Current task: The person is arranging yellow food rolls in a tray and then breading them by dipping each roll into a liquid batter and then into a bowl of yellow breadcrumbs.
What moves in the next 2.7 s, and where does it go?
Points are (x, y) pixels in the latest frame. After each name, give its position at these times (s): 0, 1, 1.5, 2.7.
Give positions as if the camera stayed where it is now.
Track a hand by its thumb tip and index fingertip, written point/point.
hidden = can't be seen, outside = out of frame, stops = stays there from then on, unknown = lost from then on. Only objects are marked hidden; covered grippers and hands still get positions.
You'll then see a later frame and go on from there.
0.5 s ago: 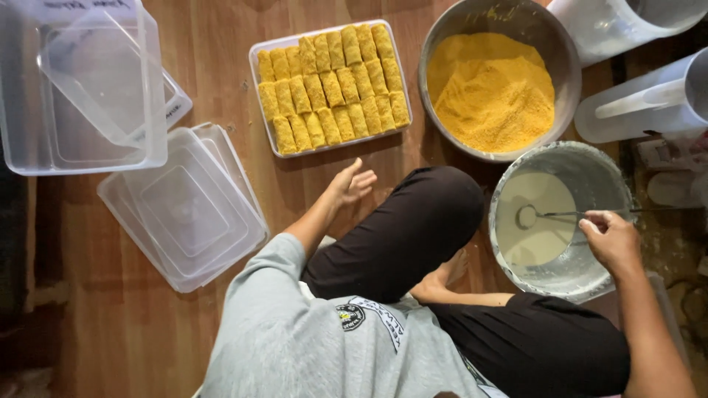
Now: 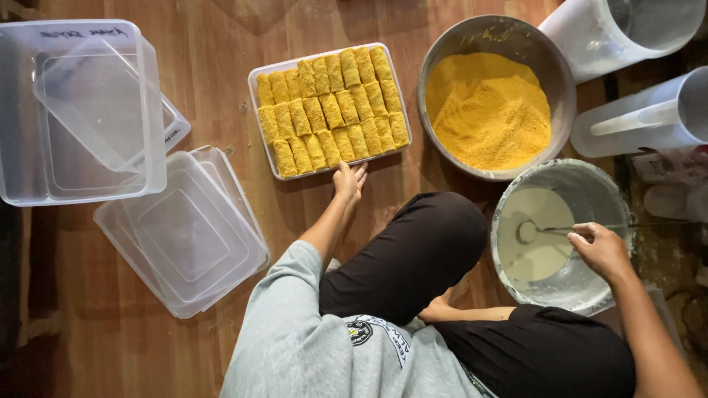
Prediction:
clear tray of yellow breaded rolls: (329, 111) (318, 84) (240, 16) (428, 77)
left hand: (341, 162)/(351, 164) (341, 140)/(340, 139) (279, 62)/(285, 54) (419, 227)/(422, 203)
right hand: (573, 240)/(577, 233) (558, 241)/(559, 233) (613, 310)/(613, 297) (556, 286)/(566, 282)

